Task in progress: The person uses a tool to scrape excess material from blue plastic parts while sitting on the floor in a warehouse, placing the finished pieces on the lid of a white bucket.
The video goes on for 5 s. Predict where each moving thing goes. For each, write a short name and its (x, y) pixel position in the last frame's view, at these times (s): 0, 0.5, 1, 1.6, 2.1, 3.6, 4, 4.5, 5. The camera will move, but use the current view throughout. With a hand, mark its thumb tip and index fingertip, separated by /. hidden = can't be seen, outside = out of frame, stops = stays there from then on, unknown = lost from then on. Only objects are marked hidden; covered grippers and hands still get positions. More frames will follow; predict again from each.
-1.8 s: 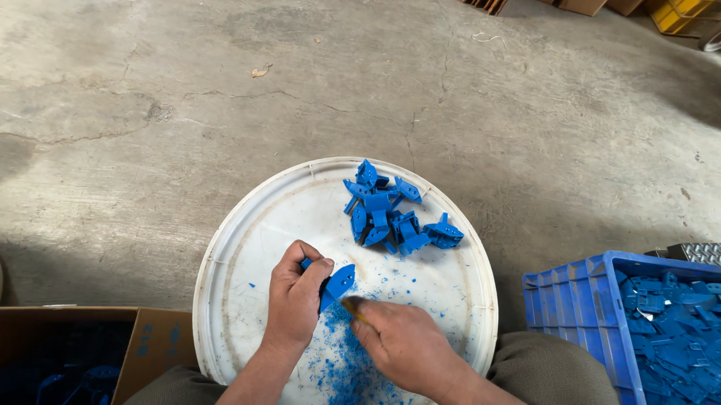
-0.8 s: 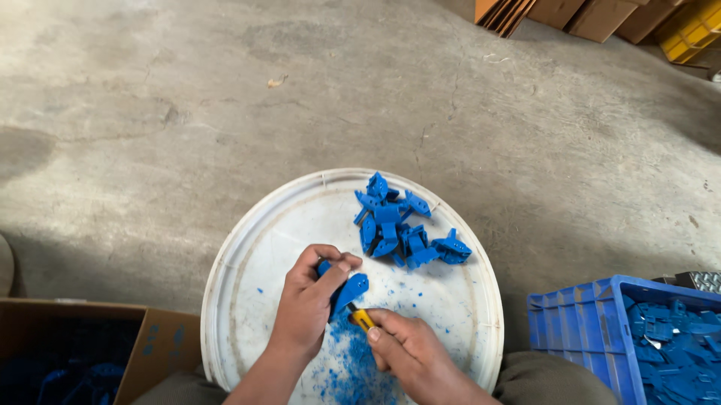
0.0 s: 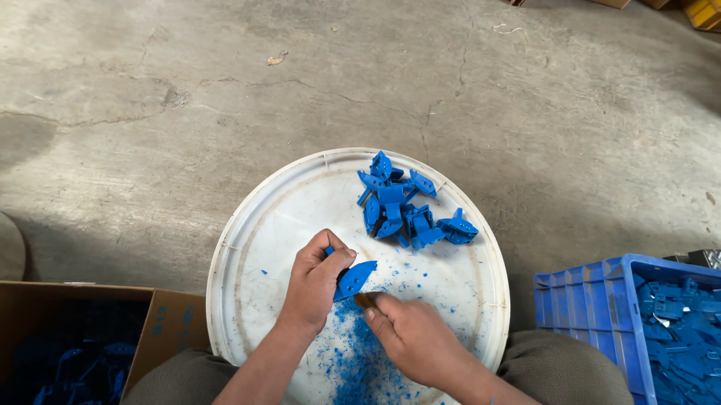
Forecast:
yellow utility knife: (365, 301) (366, 301) (370, 301) (399, 268) (372, 307) (371, 297) (373, 284) (379, 297) (379, 297)
left hand: (350, 251)/(344, 263) (344, 254)/(337, 264) (340, 251)/(337, 259) (382, 303)/(377, 271) (371, 336)/(371, 290) (386, 318)/(370, 284) (391, 298)/(363, 271) (376, 315)/(367, 274) (380, 321)/(373, 278)
right hand: (369, 312)/(375, 316) (369, 317)/(375, 316) (373, 318)/(378, 312) (398, 282)/(386, 280) (379, 314)/(381, 303) (386, 313)/(382, 296) (389, 299)/(379, 286) (384, 304)/(383, 294) (383, 305)/(387, 294)

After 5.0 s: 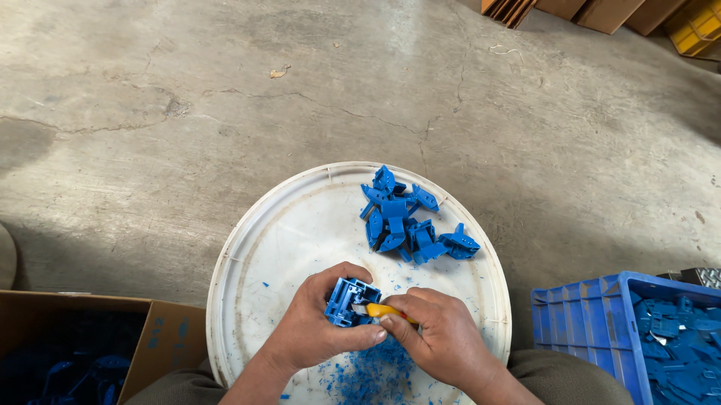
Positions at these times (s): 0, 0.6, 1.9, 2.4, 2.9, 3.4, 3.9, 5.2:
yellow utility knife: (380, 311) (380, 301) (382, 301) (383, 302) (381, 302) (381, 302) (378, 296) (372, 304)
left hand: (381, 336)/(373, 291) (386, 322)/(374, 289) (371, 317)/(368, 282) (371, 317)/(368, 285) (371, 317)/(368, 282) (372, 317)/(367, 284) (393, 322)/(371, 286) (395, 321)/(370, 296)
right hand: (383, 319)/(387, 308) (387, 310)/(385, 299) (390, 302)/(386, 303) (390, 302)/(386, 304) (389, 304)/(387, 306) (386, 306)/(383, 302) (391, 311)/(382, 282) (386, 313)/(391, 322)

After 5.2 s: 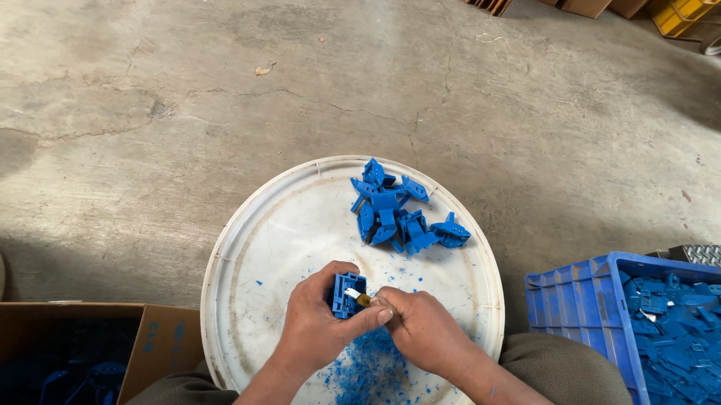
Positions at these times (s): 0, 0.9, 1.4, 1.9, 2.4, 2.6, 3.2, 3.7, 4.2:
yellow utility knife: (365, 299) (371, 293) (370, 294) (367, 302) (369, 303) (374, 309) (372, 311) (372, 308) (373, 314)
left hand: (387, 315)/(362, 291) (382, 317)/(361, 275) (381, 317)/(362, 281) (375, 320)/(357, 280) (365, 331)/(361, 283) (366, 334)/(364, 287) (374, 333)/(366, 287) (370, 327)/(360, 283) (369, 337)/(366, 292)
right hand: (379, 307)/(385, 315) (383, 305)/(374, 285) (384, 306)/(374, 283) (379, 307)/(372, 301) (376, 311)/(376, 301) (377, 319)/(378, 297) (377, 322)/(379, 305) (378, 319)/(377, 297) (378, 326)/(381, 305)

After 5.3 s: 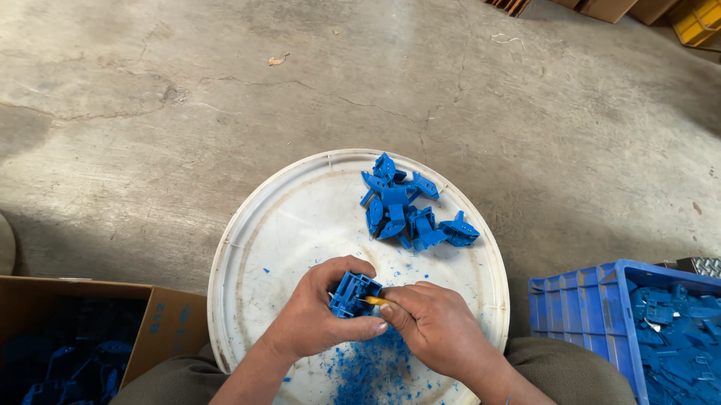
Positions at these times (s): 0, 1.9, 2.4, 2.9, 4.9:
yellow utility knife: (375, 300) (400, 258) (401, 271) (403, 293) (436, 262)
blue plastic part: (355, 295) (361, 271) (354, 276) (344, 282) hidden
left hand: (380, 329)/(373, 280) (344, 270)/(343, 242) (325, 254)/(324, 238) (350, 260)/(351, 252) unknown
right hand: (383, 308)/(384, 302) (375, 269)/(376, 243) (379, 250)/(378, 229) (391, 299)/(387, 284) (427, 273)/(425, 258)

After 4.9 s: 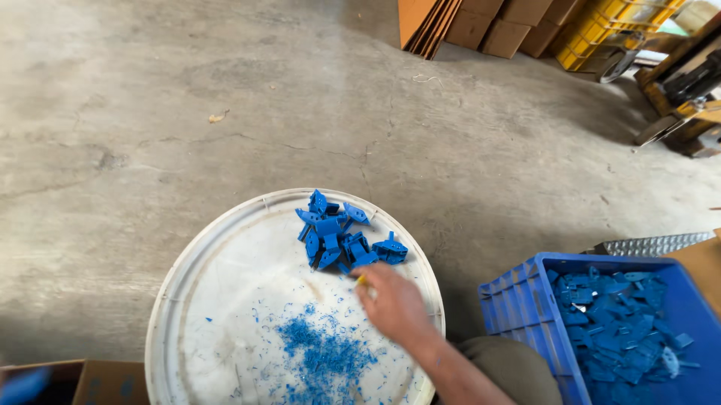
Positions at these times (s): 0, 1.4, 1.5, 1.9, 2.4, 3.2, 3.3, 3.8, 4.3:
yellow utility knife: (362, 280) (330, 352) (331, 347) (350, 326) (315, 349) (309, 386) (309, 386) (309, 398) (305, 387)
blue plastic part: (363, 256) (319, 360) (319, 358) (315, 351) (317, 364) (318, 383) stops
right hand: (354, 292)/(352, 278) (314, 359)/(317, 354) (317, 355)/(321, 351) (331, 337)/(332, 331) (313, 360)/(303, 344) outside/(307, 388) outside/(311, 392) outside/(317, 403) outside/(311, 390)

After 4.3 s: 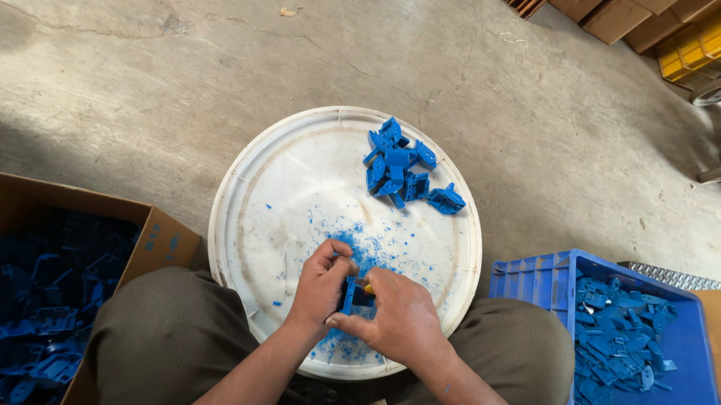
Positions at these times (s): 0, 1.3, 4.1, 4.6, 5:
yellow utility knife: (368, 289) (365, 292) hidden (329, 246) (390, 269)
blue plastic part: (353, 295) (351, 291) hidden (308, 254) (369, 273)
left hand: (349, 262)/(351, 255) (350, 263)/(348, 254) (249, 241)/(257, 251) (291, 222)/(307, 240) (358, 242)/(365, 264)
right hand: (330, 325)/(370, 294) (329, 319)/(368, 301) (259, 253)/(277, 233) (299, 280)/(322, 247) (351, 299)/(385, 275)

